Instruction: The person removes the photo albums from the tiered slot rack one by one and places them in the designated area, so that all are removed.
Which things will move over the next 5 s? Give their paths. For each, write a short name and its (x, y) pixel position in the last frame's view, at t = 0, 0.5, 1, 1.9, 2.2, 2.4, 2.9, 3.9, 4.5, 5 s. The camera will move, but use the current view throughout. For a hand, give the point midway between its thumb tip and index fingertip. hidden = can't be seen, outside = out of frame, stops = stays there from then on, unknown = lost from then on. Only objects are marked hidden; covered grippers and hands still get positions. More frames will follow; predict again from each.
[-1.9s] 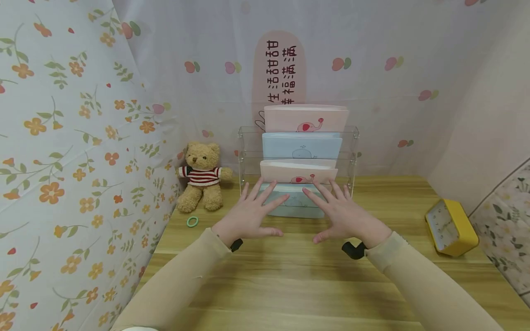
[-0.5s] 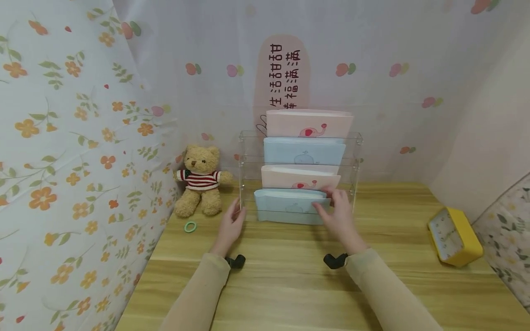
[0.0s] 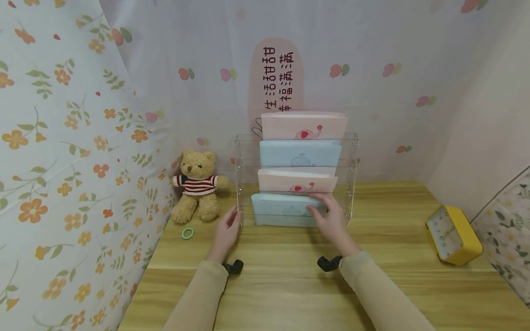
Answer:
blue whale photo album: (287, 210) (287, 206) (289, 212) (289, 243) (290, 247) (289, 248) (289, 249) (294, 270) (294, 272) (293, 275)
right hand: (311, 202) (313, 200) (320, 204) (314, 230) (314, 232) (313, 232) (314, 234) (312, 247) (311, 252) (310, 255)

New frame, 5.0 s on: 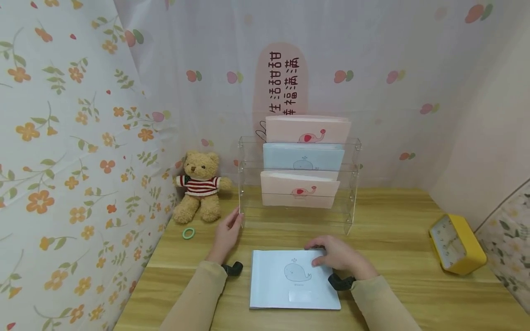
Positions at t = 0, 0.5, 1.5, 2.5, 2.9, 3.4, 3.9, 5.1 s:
pink elephant photo album: (299, 189) (299, 189) (299, 189) (299, 191) (298, 183) (291, 195) (289, 218) (290, 230)
right hand: (311, 260) (312, 261) (337, 181) (317, 182) (320, 175) (317, 184) (310, 207) (309, 218)

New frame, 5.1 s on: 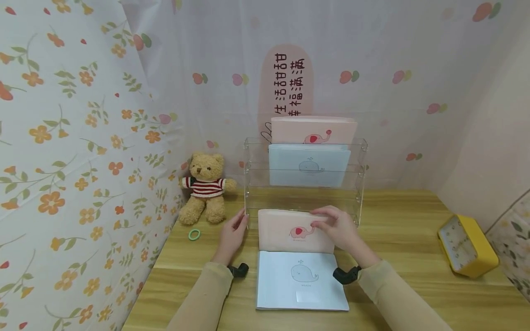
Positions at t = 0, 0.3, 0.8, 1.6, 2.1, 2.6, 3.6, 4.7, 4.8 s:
blue whale photo album: (301, 280) (301, 280) (300, 284) (297, 299) (298, 305) stops
pink elephant photo album: (296, 231) (295, 230) (295, 231) (297, 244) (297, 251) (297, 257) stops
right hand: (315, 219) (314, 220) (313, 220) (314, 228) (313, 233) (311, 241) (315, 242) (319, 240) (321, 237)

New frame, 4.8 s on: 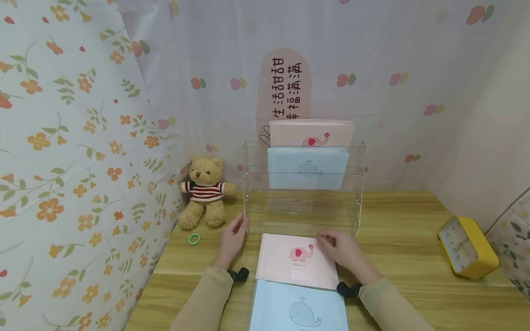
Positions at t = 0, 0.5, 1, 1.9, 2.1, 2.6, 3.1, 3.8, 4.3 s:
blue whale photo album: (307, 168) (307, 168) (308, 169) (305, 168) (304, 162) (341, 164) (399, 193) (412, 206) (393, 209)
right hand: (321, 240) (344, 165) (339, 154) (325, 156) (327, 152) (377, 161) (443, 198) (449, 208) (421, 207)

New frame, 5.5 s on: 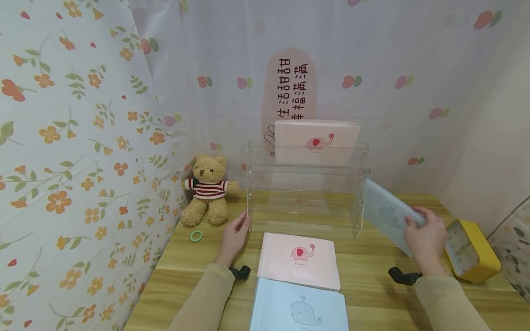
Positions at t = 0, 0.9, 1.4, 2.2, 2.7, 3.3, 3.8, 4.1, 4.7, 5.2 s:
blue whale photo album: (391, 217) (390, 215) (384, 217) (380, 220) (380, 221) (378, 220) (378, 220) (378, 220) (383, 221) (383, 221)
right hand: (416, 214) (418, 215) (412, 223) (406, 232) (403, 234) (402, 235) (403, 235) (403, 232) (383, 160) (348, 122)

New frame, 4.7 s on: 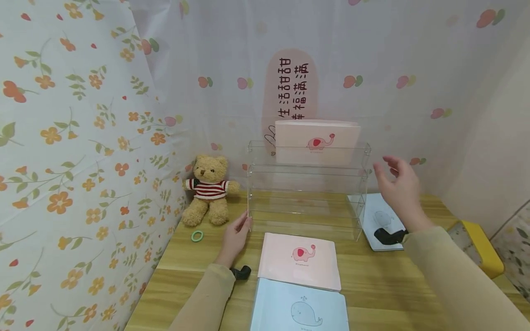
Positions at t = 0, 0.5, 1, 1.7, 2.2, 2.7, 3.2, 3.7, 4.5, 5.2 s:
pink elephant photo album: (316, 143) (316, 143) (314, 143) (313, 143) (316, 130) (325, 162) (345, 223) (365, 244) (378, 254) (389, 261)
right hand: (384, 161) (349, 122) (336, 128) (337, 132) (345, 123) (358, 152) (375, 213) (393, 235) (403, 245) (414, 248)

